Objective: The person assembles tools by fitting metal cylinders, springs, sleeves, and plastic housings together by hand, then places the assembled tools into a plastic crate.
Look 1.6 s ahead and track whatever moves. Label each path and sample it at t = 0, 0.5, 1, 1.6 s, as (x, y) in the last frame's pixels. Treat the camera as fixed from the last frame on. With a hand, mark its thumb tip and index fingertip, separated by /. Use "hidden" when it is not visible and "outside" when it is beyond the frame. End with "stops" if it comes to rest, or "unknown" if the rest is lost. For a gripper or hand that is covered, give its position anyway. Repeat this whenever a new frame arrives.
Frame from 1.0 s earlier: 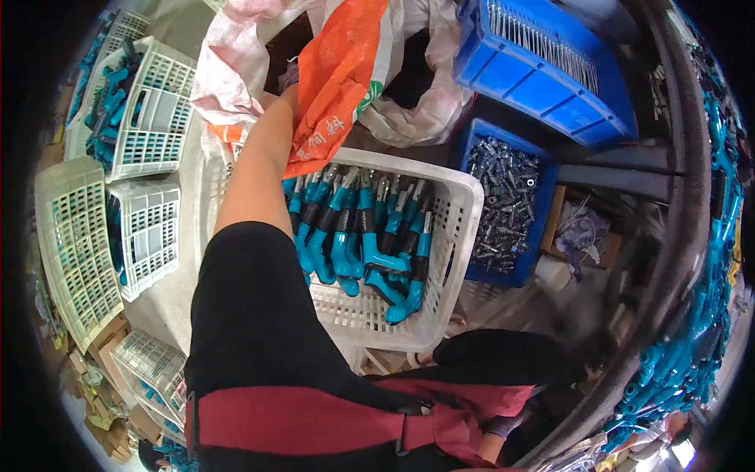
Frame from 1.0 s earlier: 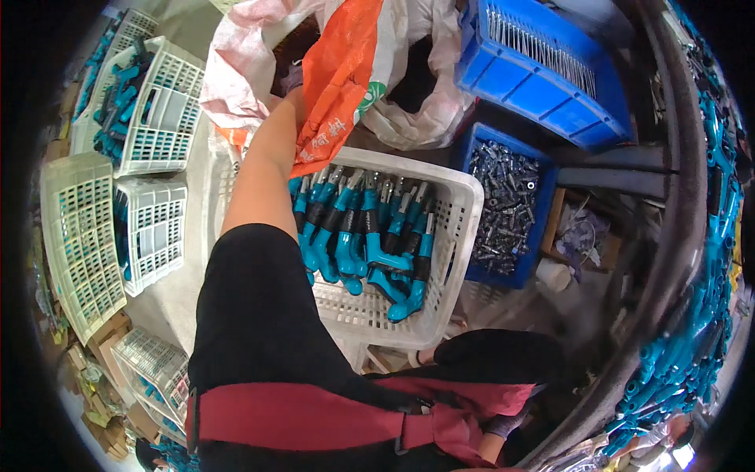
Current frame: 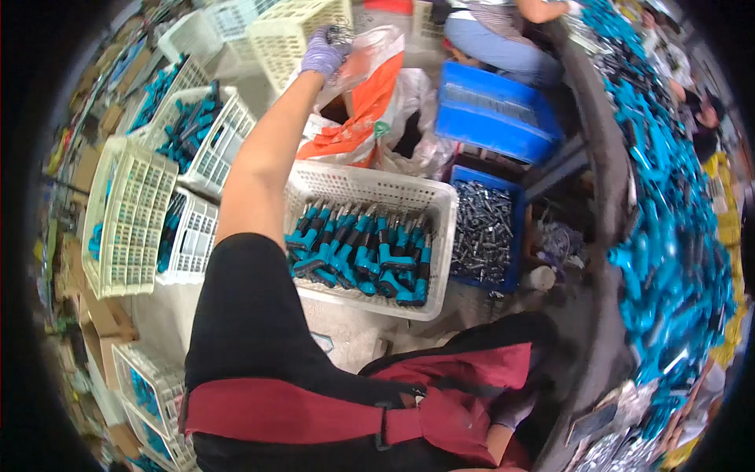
handful of small metal springs: (337, 35) (690, 241) (654, 404) hidden
left hand: (349, 44)/(334, 32) (677, 255)/(700, 232) (642, 404)/(664, 397) (664, 394)/(666, 393)
right hand: (519, 385)/(532, 380) (522, 406)/(518, 398) (501, 464)/(502, 455) (510, 449)/(514, 440)

